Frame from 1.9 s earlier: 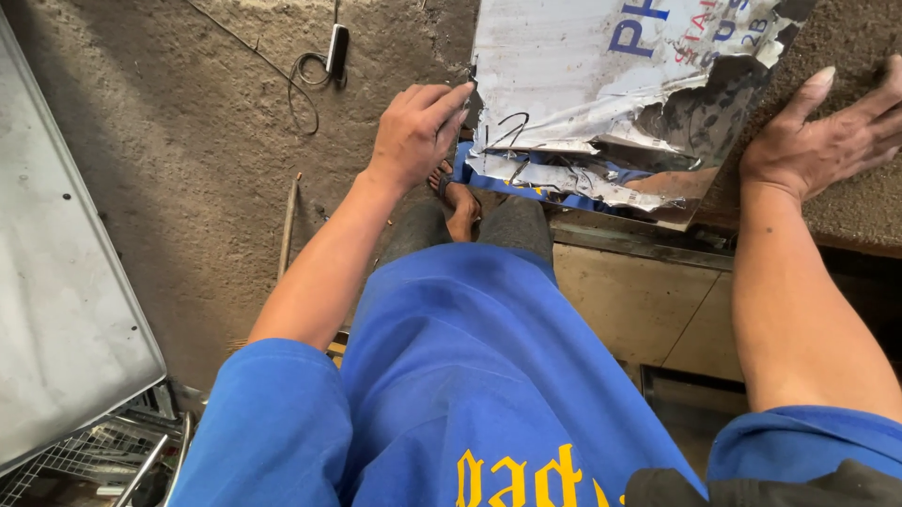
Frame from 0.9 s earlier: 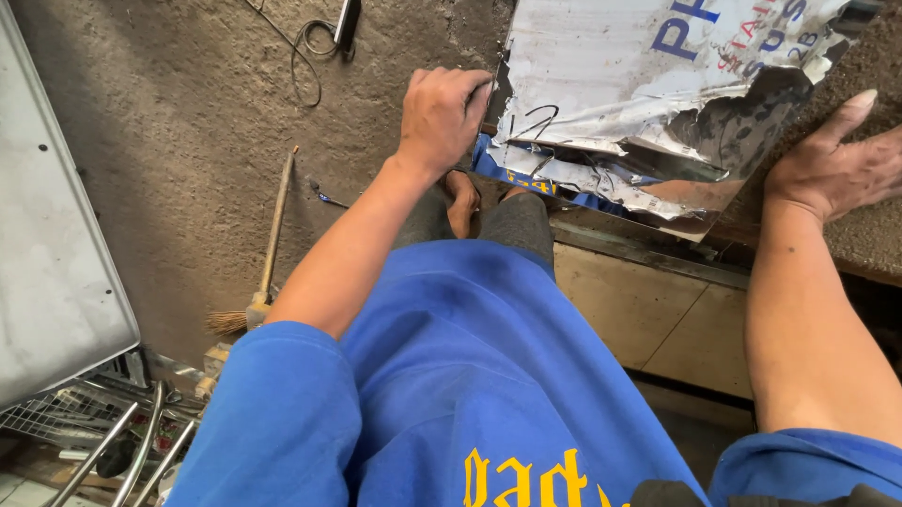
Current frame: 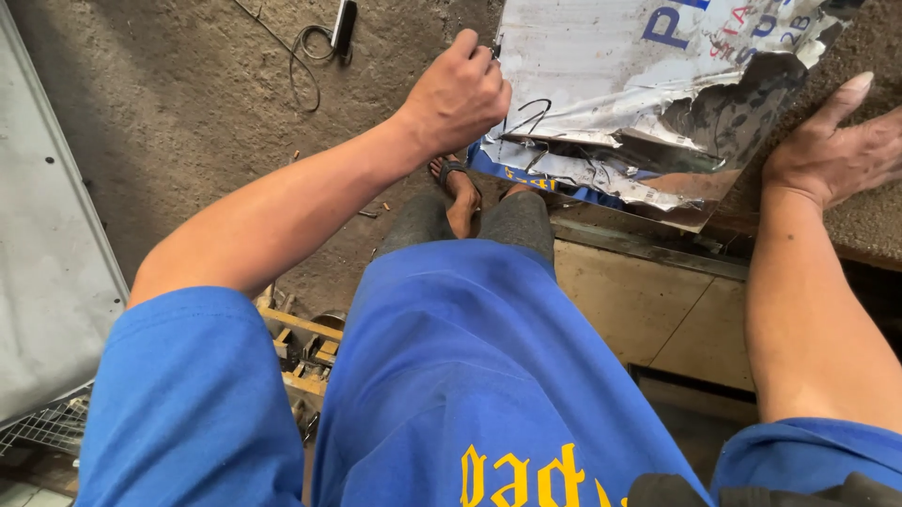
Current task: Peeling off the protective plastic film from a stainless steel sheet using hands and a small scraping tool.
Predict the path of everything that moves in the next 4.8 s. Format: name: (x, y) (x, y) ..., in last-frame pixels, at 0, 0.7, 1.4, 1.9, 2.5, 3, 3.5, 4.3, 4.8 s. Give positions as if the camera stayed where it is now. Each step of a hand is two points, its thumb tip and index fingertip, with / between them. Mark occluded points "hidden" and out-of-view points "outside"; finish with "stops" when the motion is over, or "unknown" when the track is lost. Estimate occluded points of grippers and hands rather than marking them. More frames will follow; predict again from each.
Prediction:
small thin metal scraper: (490, 52) hidden hidden hidden hidden (500, 68) (502, 64) (499, 53) (494, 75)
left hand: (490, 87)/(479, 99) (472, 87)/(492, 78) (481, 95)/(494, 81) (500, 99)/(501, 84) (502, 89)/(501, 63) (496, 75)/(498, 71) (504, 77)/(502, 70) (503, 76)/(501, 67) (495, 90)/(488, 80)
right hand: (862, 85)/outside (863, 83)/outside (867, 87)/outside (878, 69)/outside (852, 66)/outside (845, 70)/outside (853, 64)/outside (868, 62)/outside (884, 59)/outside

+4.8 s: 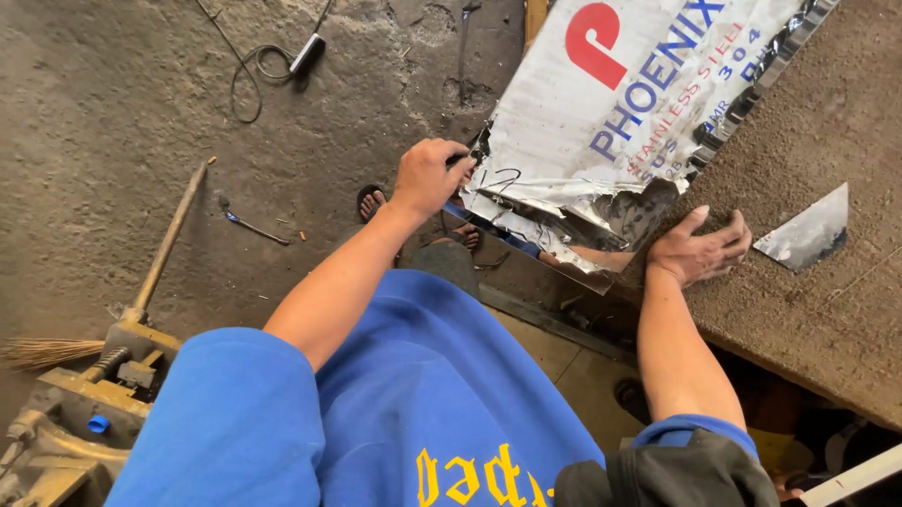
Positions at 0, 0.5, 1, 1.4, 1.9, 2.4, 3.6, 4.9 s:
small thin metal scraper: (472, 149) (464, 157) (456, 164) hidden hidden hidden hidden (471, 148)
left hand: (471, 161)/(466, 152) (406, 148)/(411, 122) (449, 183)/(436, 192) (442, 166)/(442, 164) (475, 152)/(466, 153) (458, 144)/(461, 161) (465, 141)/(466, 151) (470, 151)/(473, 152)

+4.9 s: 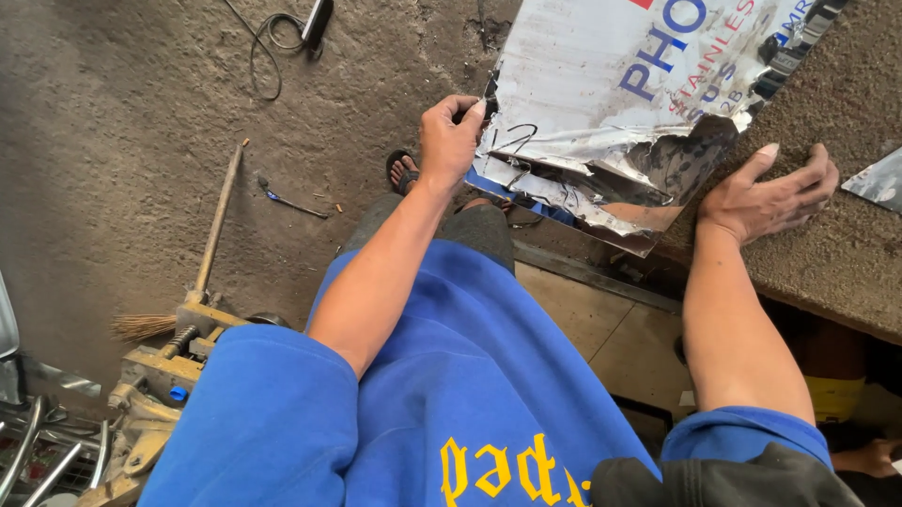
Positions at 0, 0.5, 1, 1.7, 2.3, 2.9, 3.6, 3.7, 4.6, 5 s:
small thin metal scraper: (482, 101) (482, 101) (489, 93) (491, 91) (492, 85) hidden hidden hidden hidden (489, 89)
left hand: (480, 104)/(485, 105) (481, 107)/(485, 98) (487, 96)/(490, 107) (487, 96)/(491, 105) (489, 89)/(487, 112) (487, 73)/(479, 83) (498, 19)/(525, 15) (470, 20)/(500, 20) (492, 71)/(492, 60) (491, 97)/(490, 84)
right hand: (776, 153)/(816, 147) (777, 149)/(817, 146) (778, 151)/(817, 145) (780, 148)/(818, 144) (778, 148)/(816, 144) (775, 150)/(812, 146) (772, 150)/(808, 145) (771, 148)/(811, 144) (752, 150)/(813, 146) (675, 104)/(696, 95)

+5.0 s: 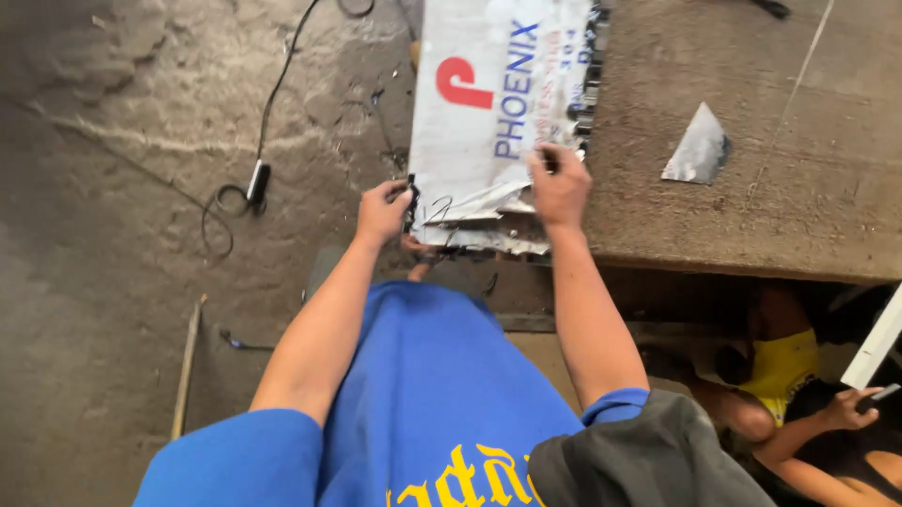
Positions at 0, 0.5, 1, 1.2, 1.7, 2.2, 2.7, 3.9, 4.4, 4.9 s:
right hand: (530, 154)/(539, 146) (418, 180)/(433, 179) (418, 182)/(426, 201) (417, 180)/(423, 200) (413, 174)/(414, 165) (416, 164)/(422, 170) (412, 166)/(419, 167) (409, 168)/(419, 169) (412, 160)/(415, 160) (414, 171)/(422, 175)

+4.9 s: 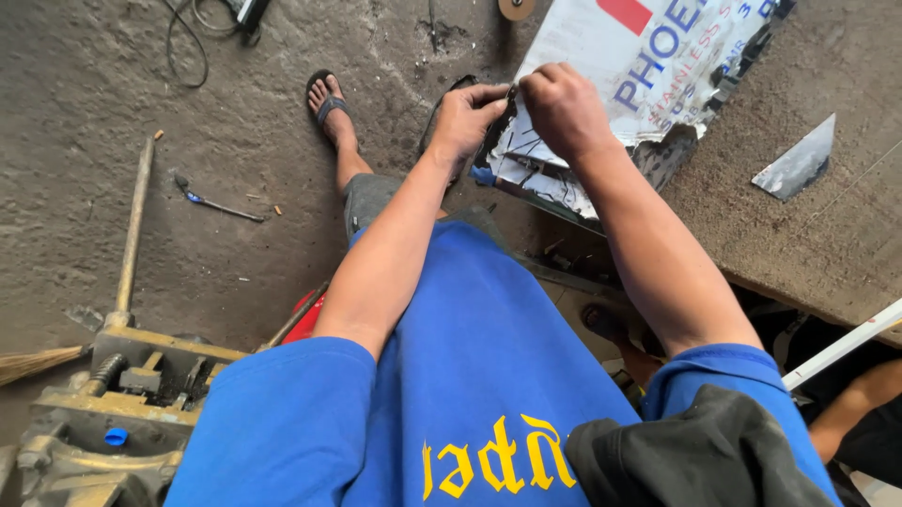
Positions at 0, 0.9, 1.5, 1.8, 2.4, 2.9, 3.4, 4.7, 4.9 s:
left hand: (507, 105)/(512, 87) (506, 103)/(514, 85) (504, 64)/(496, 84) (501, 75)/(504, 75) (487, 75)/(504, 79) (509, 64)/(508, 79) (509, 70)/(510, 79) (500, 67)/(495, 75) (514, 75)/(497, 82)
right hand: (522, 85)/(528, 92) (506, 78)/(527, 84) (691, 150)/(723, 137) (668, 161)/(711, 147) (665, 163)/(718, 146) (663, 162)/(716, 147) (671, 160)/(720, 146) stops

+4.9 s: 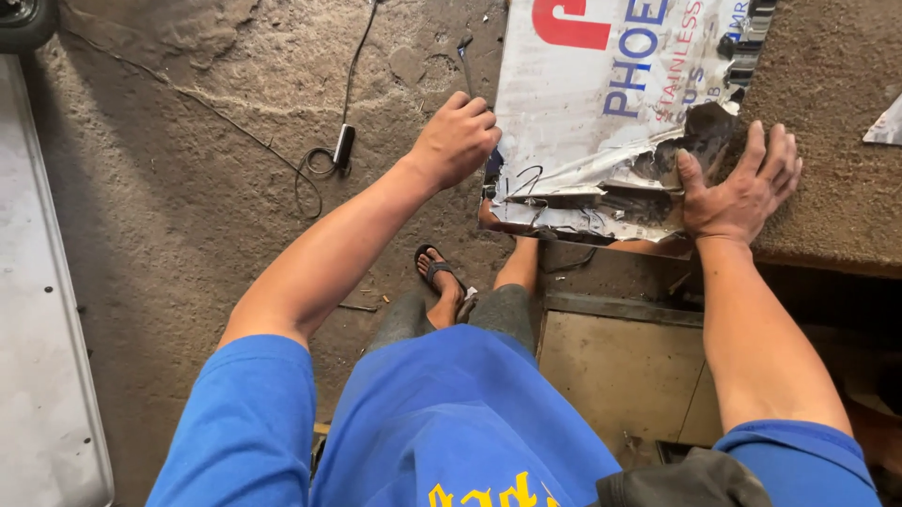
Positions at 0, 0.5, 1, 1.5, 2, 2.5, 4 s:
small thin metal scraper: hidden hidden hidden (493, 121) (506, 98) (471, 49) hidden
left hand: (489, 132)/(480, 143) (477, 137)/(478, 137) (495, 138)/(479, 143) (523, 161)/(510, 157) (516, 154)/(495, 152) (496, 112)/(490, 119) (491, 145)/(496, 131)

